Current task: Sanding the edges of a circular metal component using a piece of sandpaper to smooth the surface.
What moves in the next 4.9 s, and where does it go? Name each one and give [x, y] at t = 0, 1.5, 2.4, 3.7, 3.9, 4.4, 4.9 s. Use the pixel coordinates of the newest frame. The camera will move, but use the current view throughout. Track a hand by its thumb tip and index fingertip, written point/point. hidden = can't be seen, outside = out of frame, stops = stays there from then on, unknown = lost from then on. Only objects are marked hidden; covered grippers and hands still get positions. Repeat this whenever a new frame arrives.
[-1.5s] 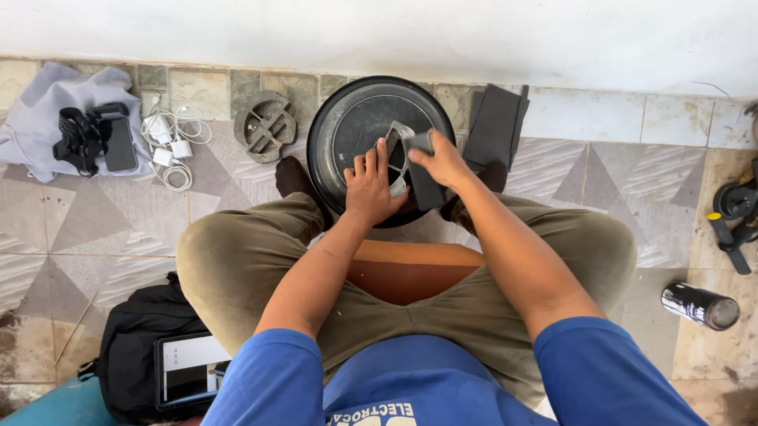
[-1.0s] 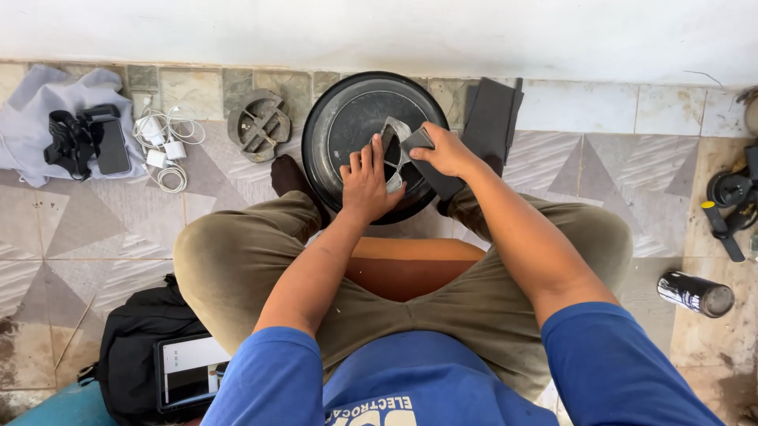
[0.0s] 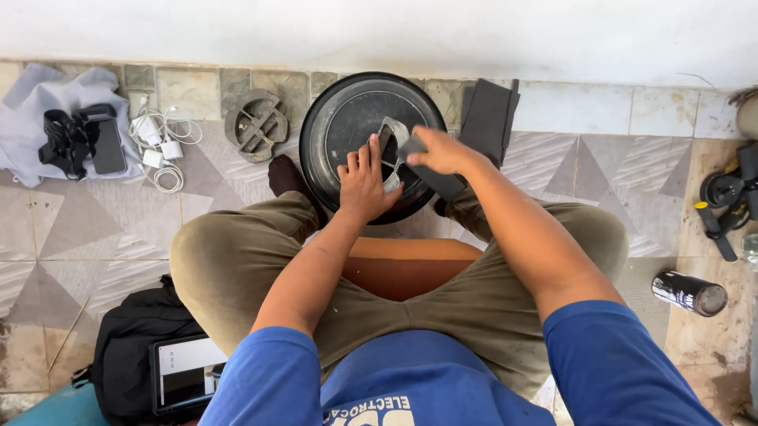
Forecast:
semicircular metal component: [391, 154] [388, 154] [388, 153] [427, 201] [430, 204] [424, 199] [424, 199]
folded piece of dark sandpaper: [432, 169] [420, 178] [423, 174] [450, 201] [452, 209] [461, 205] [458, 195]
left hand: [400, 184]/[373, 137] [400, 186]/[373, 138] [399, 184]/[374, 136] [436, 221]/[422, 174] [436, 227]/[424, 181] [385, 161]/[393, 169] [368, 163]/[394, 156]
right hand: [403, 160]/[414, 135] [390, 166]/[413, 136] [397, 169]/[409, 151] [444, 196]/[454, 176] [450, 210]/[454, 184] [463, 189]/[471, 176] [467, 170]/[451, 162]

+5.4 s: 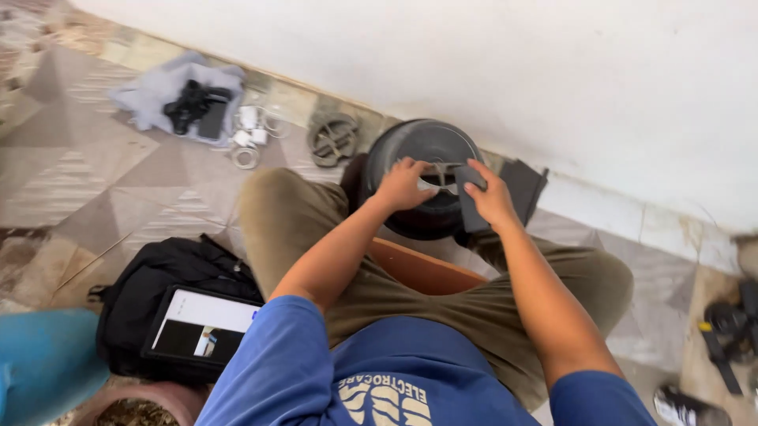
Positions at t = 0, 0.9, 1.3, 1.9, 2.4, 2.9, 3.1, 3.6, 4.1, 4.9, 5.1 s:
semicircular metal component: [437, 178] [400, 143] [402, 140] [402, 139] [404, 139] [410, 143] [414, 141] [411, 143] [423, 141] stops
folded piece of dark sandpaper: [471, 199] [420, 145] [422, 146] [423, 153] [426, 154] [427, 148] [435, 171] [430, 165] [455, 164] [439, 177] [428, 164]
left hand: [434, 194]/[429, 167] [413, 170]/[395, 126] [413, 170]/[395, 127] [413, 169]/[394, 128] [415, 170]/[398, 128] [415, 172]/[400, 129] [414, 173]/[399, 128] [414, 172]/[400, 129] [423, 180]/[396, 140] [426, 173]/[411, 126] [418, 178]/[409, 126]
right hand: [463, 185]/[468, 161] [417, 117]/[424, 104] [414, 119]/[419, 105] [418, 126]/[422, 116] [419, 125]/[423, 115] [424, 119]/[428, 109] [424, 145]/[427, 134] [415, 137]/[419, 123] [447, 140]/[461, 122] [433, 144]/[441, 135] [432, 129]/[440, 120]

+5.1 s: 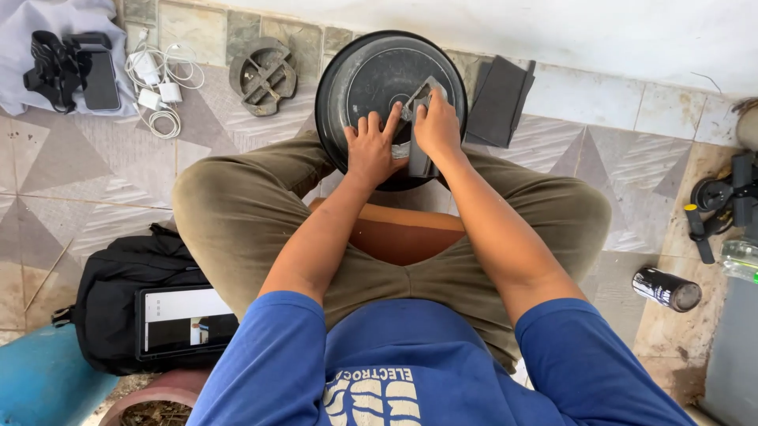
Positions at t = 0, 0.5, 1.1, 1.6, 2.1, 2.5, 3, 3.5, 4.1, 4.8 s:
semicircular metal component: [411, 118] [412, 115] [414, 116] [415, 113] [420, 115] [419, 116] [420, 117] [421, 115] stops
folded piece of dark sandpaper: [418, 144] [416, 153] [422, 134] [425, 143] [447, 160] [446, 140] [437, 137] [449, 146] [452, 150] [459, 115]
left hand: [408, 160]/[398, 105] [404, 162]/[396, 103] [411, 160]/[396, 108] [414, 161]/[395, 108] [420, 161]/[397, 107] [420, 162]/[397, 109] [422, 162]/[400, 108] [422, 159]/[397, 106] [437, 153]/[405, 93] [411, 157]/[416, 92]
right hand: [422, 108]/[430, 98] [419, 117]/[429, 107] [426, 96]/[437, 81] [423, 105]/[429, 94] [424, 125]/[426, 115] [427, 121]/[417, 111] [424, 116]/[413, 106] [428, 118]/[427, 112] [446, 121]/[454, 112] [452, 84]/[465, 76]

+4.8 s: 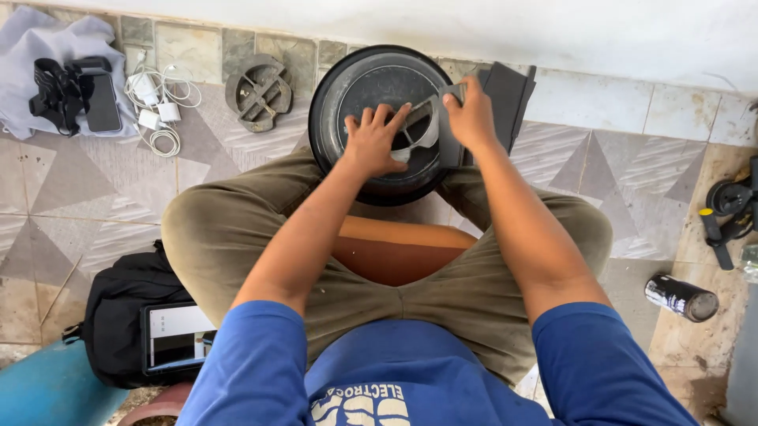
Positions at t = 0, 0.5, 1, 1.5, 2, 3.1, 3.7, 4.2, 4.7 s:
semicircular metal component: [417, 127] [398, 135] [395, 128] stops
folded piece of dark sandpaper: [450, 128] [442, 158] [433, 147] [434, 140] [437, 130] [437, 137] [441, 161] [441, 139] [464, 152]
left hand: [403, 171]/[406, 105] [414, 176]/[421, 119] [417, 155]/[409, 112] [418, 153]/[410, 111] [421, 151]/[409, 111] [420, 150]/[409, 110] stops
right hand: [442, 97]/[456, 88] [446, 126]/[459, 119] [431, 107]/[445, 101] [426, 108]/[441, 96] [427, 93]/[443, 84] [429, 102]/[446, 94] [425, 130]/[443, 114] [425, 107]/[445, 93] [457, 127]/[486, 112]

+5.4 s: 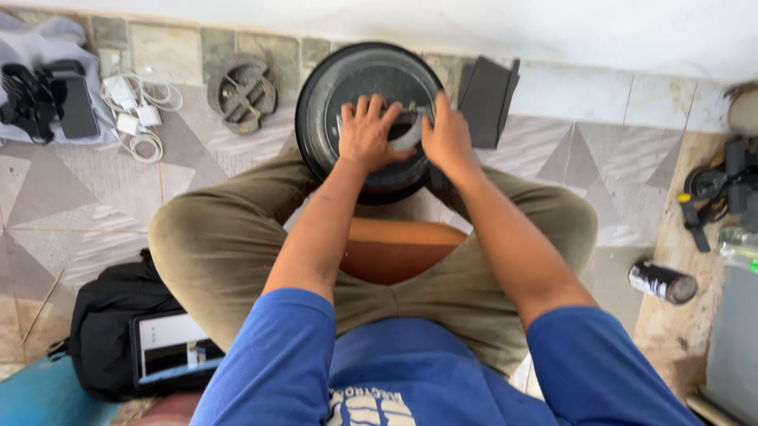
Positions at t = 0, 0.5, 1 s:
folded piece of dark sandpaper: [435, 162] [431, 150] [431, 137]
right hand: [426, 116]/[438, 98] [424, 111]/[439, 96] [423, 95]/[435, 88]

